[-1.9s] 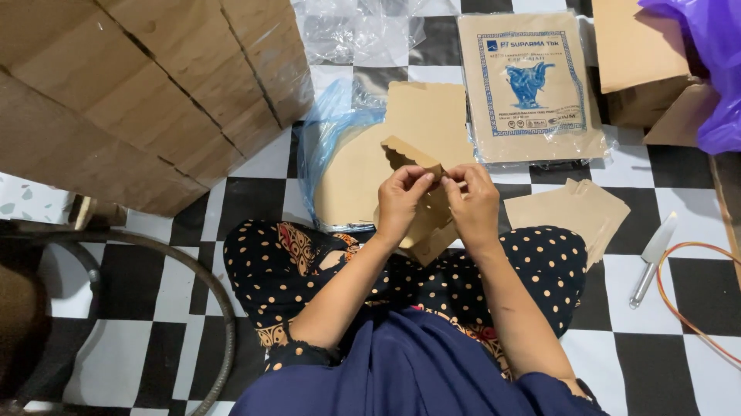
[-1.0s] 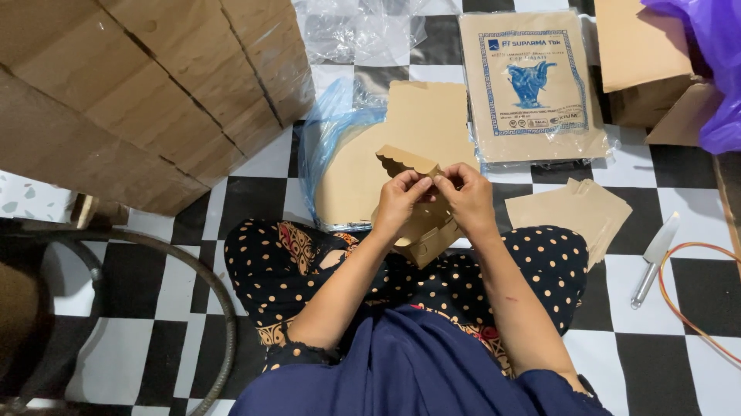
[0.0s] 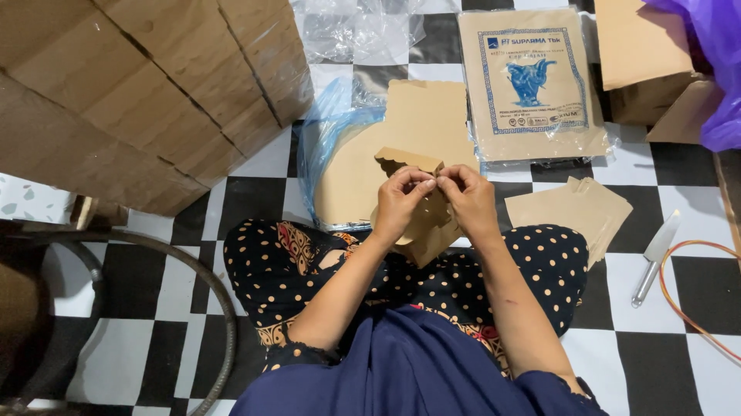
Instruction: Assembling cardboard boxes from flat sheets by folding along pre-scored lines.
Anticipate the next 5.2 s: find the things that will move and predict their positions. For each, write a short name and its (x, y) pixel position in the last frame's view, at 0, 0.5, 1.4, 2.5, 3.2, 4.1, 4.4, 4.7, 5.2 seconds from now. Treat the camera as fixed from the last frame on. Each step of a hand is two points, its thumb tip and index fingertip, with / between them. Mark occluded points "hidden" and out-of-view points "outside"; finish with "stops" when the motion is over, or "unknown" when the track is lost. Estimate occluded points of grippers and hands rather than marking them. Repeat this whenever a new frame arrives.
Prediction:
brown cardboard box with scalloped lid: (424, 210) (427, 213) (421, 211) (428, 174) (423, 178) (429, 170) (424, 171) (426, 173) (433, 153)
left hand: (435, 183)/(433, 179) (434, 182)/(431, 175) (424, 175)/(423, 178) (381, 217)/(388, 184) (389, 199)/(389, 198) (391, 182)/(377, 165) (400, 205)/(389, 204) (400, 203)/(388, 200) (390, 150)/(375, 127)
right hand: (439, 178)/(440, 176) (435, 184)/(438, 182) (439, 184)/(443, 172) (473, 167)/(468, 157) (460, 167)/(453, 152) (444, 208)/(451, 206) (444, 203)/(451, 201) (450, 204)/(453, 201) (466, 160)/(479, 144)

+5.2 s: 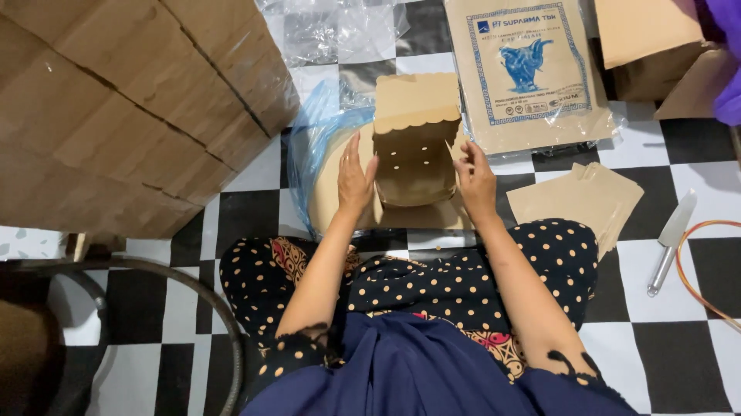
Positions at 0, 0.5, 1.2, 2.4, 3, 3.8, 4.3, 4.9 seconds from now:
brown cardboard box with scalloped lid: (416, 162) (408, 145) stops
brown paper liner sheet: (548, 200) (548, 200) (544, 203) (417, 164) (437, 181) (446, 192) (448, 205) (431, 192)
left hand: (376, 157)/(357, 134) (374, 133)/(365, 134) (385, 149)/(357, 133) (385, 172)/(379, 171) (404, 183)/(402, 195) (443, 214)/(450, 188) (456, 250)/(443, 201) (431, 211)/(428, 189)
right hand: (456, 161)/(469, 143) (442, 133)/(449, 121) (560, 206)/(580, 181) (448, 158)/(456, 160) (470, 167)/(477, 170) (452, 186)/(454, 188) (459, 204)/(452, 205) (464, 197)/(464, 203)

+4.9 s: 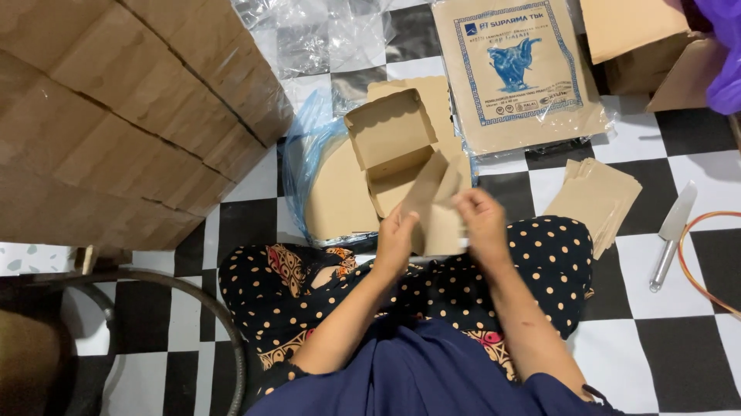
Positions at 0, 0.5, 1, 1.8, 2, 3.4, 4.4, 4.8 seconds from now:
brown paper liner sheet: (421, 194) (392, 191) (413, 180) (407, 182) (408, 187) (400, 203) stops
brown paper liner sheet: (446, 225) (574, 196) (563, 190) stops
left hand: (421, 213)/(419, 191) (376, 202)/(376, 183) (397, 173)/(394, 164) (379, 176)/(378, 175) (373, 171)/(373, 173) (376, 180)/(370, 179) (367, 190)/(367, 173) (372, 188)/(372, 177)
right hand: (455, 198)/(455, 204) (599, 163)/(602, 166) (449, 169)/(445, 165) (437, 177)/(437, 172) (437, 180)/(443, 184) (419, 187)/(421, 191) (461, 165)/(465, 161) (424, 189)/(437, 181)

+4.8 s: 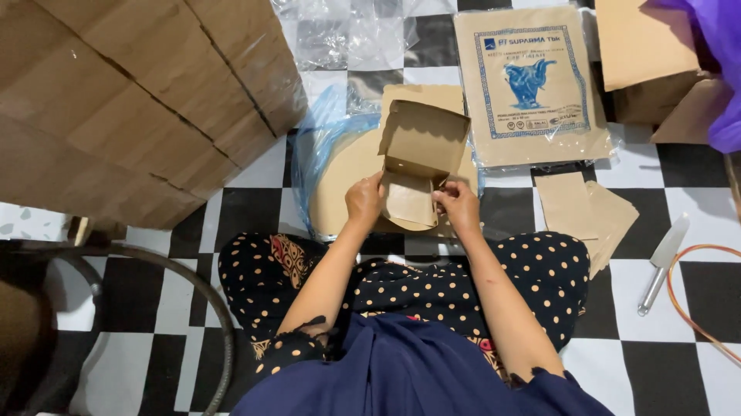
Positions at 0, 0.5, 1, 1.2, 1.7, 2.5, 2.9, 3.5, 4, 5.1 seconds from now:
brown cardboard box with scalloped lid: (421, 163) (420, 163) (416, 174) (410, 191) (412, 191) (410, 188) (411, 178) (413, 172) (404, 168) (405, 161)
left hand: (381, 186)/(382, 176) (379, 181)/(379, 171) (379, 180)/(379, 171) (371, 184)/(375, 173) (381, 190)/(366, 182) (380, 193)/(368, 185) (384, 190)/(372, 190) (388, 181)/(368, 172) (386, 178)/(370, 163) (408, 177)/(388, 168)
right hand: (433, 192)/(446, 185) (451, 172)/(454, 162) (455, 170)/(449, 168) (455, 184)/(445, 168) (454, 201)/(474, 188) (447, 196)/(443, 204) (447, 186)/(444, 190) (435, 197)/(435, 207) (425, 206)/(424, 173) (422, 206)/(424, 166)

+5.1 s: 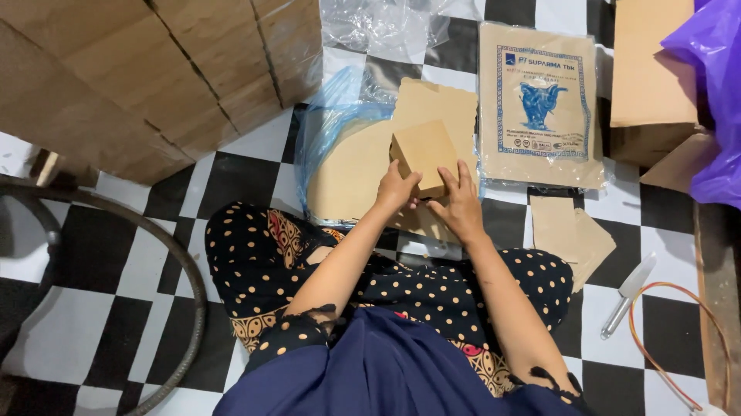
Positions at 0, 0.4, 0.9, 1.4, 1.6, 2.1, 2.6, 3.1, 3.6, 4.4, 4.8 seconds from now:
brown cardboard box with scalloped lid: (425, 158) (425, 159) (423, 158) (423, 159) (421, 158) (423, 156) (426, 157) (429, 153) (426, 155) (428, 178) (429, 180)
left hand: (424, 175)/(402, 162) (423, 175)/(402, 169) (421, 177)/(399, 172) (417, 181)/(402, 178) (415, 188)/(408, 191) (409, 180)/(392, 153) (439, 185)/(428, 155) (433, 194)/(433, 160) (407, 144)/(397, 126) (401, 172)/(394, 160) (394, 183)/(391, 174)
right hand: (429, 206)/(439, 167) (429, 202)/(439, 168) (444, 200)/(442, 167) (447, 201)/(440, 175) (438, 204)/(437, 177) (436, 195)/(442, 170) (456, 190)/(464, 183) (452, 190)/(476, 174) (453, 186)/(454, 172) (459, 179)/(466, 164) (460, 178)/(466, 163)

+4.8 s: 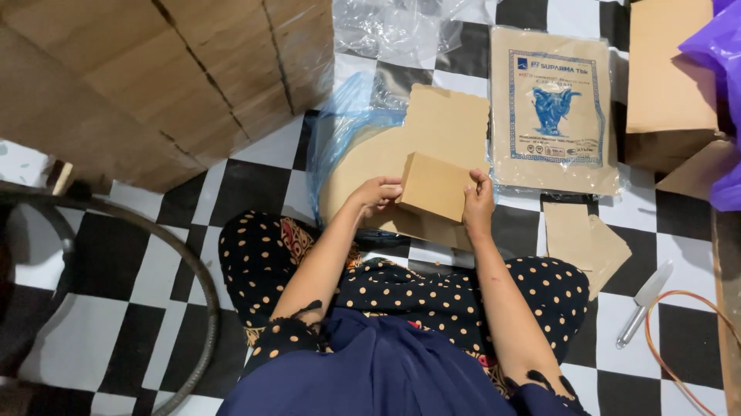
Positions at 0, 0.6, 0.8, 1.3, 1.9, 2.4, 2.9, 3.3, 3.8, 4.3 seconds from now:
brown cardboard box with scalloped lid: (437, 188) (435, 188) (435, 187) (434, 189) (434, 189) (429, 185) (424, 196) (432, 216) (384, 191) (371, 177)
left hand: (402, 191)/(398, 181) (398, 198)/(394, 188) (400, 193)/(395, 184) (405, 194)/(402, 184) (411, 208)/(400, 193) (389, 179)/(384, 169) (399, 181)/(394, 166) (394, 228)/(393, 187) (342, 198)/(333, 158) (336, 153)/(314, 136)
right hand: (468, 187)/(474, 172) (468, 187)/(473, 172) (470, 187)/(474, 172) (468, 185)/(473, 170) (467, 188)/(475, 171) (453, 196)/(466, 185) (448, 209)/(459, 201) (466, 231)/(466, 205) (421, 208)/(445, 153) (437, 168)/(415, 151)

